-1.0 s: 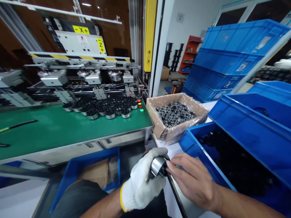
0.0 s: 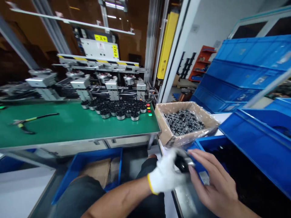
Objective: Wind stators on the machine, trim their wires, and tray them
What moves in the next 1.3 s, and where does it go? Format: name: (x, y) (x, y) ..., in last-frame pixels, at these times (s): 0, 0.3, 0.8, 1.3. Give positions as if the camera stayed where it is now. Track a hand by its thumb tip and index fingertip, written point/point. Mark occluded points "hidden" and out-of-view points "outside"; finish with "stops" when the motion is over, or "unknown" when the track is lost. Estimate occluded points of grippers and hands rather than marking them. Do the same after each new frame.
right hand: (192, 167)/(188, 156) (179, 173)/(179, 159) (183, 177)/(181, 167) (178, 176)/(183, 155)

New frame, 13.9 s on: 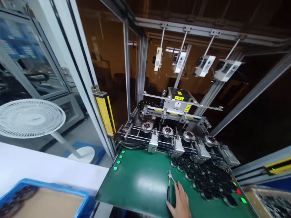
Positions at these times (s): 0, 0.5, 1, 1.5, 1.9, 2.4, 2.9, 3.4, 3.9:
wire cutters with black and green handles: (170, 180) (170, 180) (171, 190) (159, 124) (154, 125) (154, 125) (175, 126) (175, 128) (175, 129)
right hand: (171, 200)/(171, 185) (170, 204)/(172, 189) (171, 194)/(168, 189) (158, 118)/(156, 123) (151, 121)/(151, 123) (152, 121)/(150, 124) (172, 121)/(174, 126) (173, 124)/(174, 127) (173, 125)/(173, 127)

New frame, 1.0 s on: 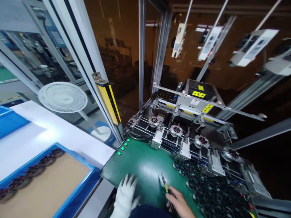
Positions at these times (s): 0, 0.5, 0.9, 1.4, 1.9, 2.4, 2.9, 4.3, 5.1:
wire cutters with black and green handles: (167, 188) (164, 120) (160, 120) (160, 120) (181, 125) (183, 126) (183, 127) (214, 135) (250, 151)
left hand: (137, 192)/(137, 180) (145, 186)/(143, 175) (143, 188)/(144, 180) (144, 189)/(144, 181) (140, 187)/(142, 177) (137, 185)/(140, 176) (136, 186)/(140, 176) unknown
right hand: (165, 193)/(164, 187) (164, 115)/(161, 120) (158, 116)/(158, 118) (159, 116)/(157, 119) (181, 122)/(181, 127) (182, 124)/(183, 127) (183, 125)/(182, 127) (214, 136)/(215, 140) (248, 150)/(247, 156)

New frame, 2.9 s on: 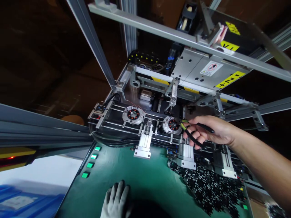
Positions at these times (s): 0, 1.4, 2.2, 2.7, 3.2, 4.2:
wire cutters with black and green handles: (187, 128) (243, 139) (280, 149) (277, 147) outside (167, 193)
right hand: (187, 124)/(185, 127) (239, 139)/(238, 143) (272, 143)/(269, 152) (268, 140)/(264, 149) outside/(255, 216) (164, 197)/(167, 188)

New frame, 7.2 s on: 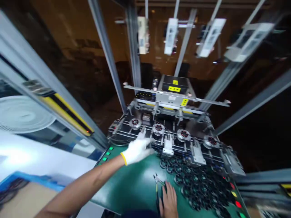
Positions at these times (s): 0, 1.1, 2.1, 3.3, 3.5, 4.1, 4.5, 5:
copper-wound stator: (135, 122) hidden (129, 172) stops
copper-wound stator: (158, 128) (155, 125) (140, 172) stops
copper-wound stator: (184, 134) (184, 134) (184, 134) (185, 136) (186, 136) (125, 183) (125, 186) (125, 186)
copper-wound stator: (211, 142) (211, 142) (211, 142) (213, 172) (183, 199) (141, 184) stops
unwound steel stator with black insulator: hidden hidden hidden hidden hidden hidden (174, 168) (147, 137)
right hand: (164, 196)/(161, 186) (154, 133)/(155, 133) (190, 160)/(186, 154) (211, 173)/(203, 172) (181, 202)/(175, 203) (156, 184)/(155, 177) (172, 174)/(169, 174) (145, 139)/(146, 140)

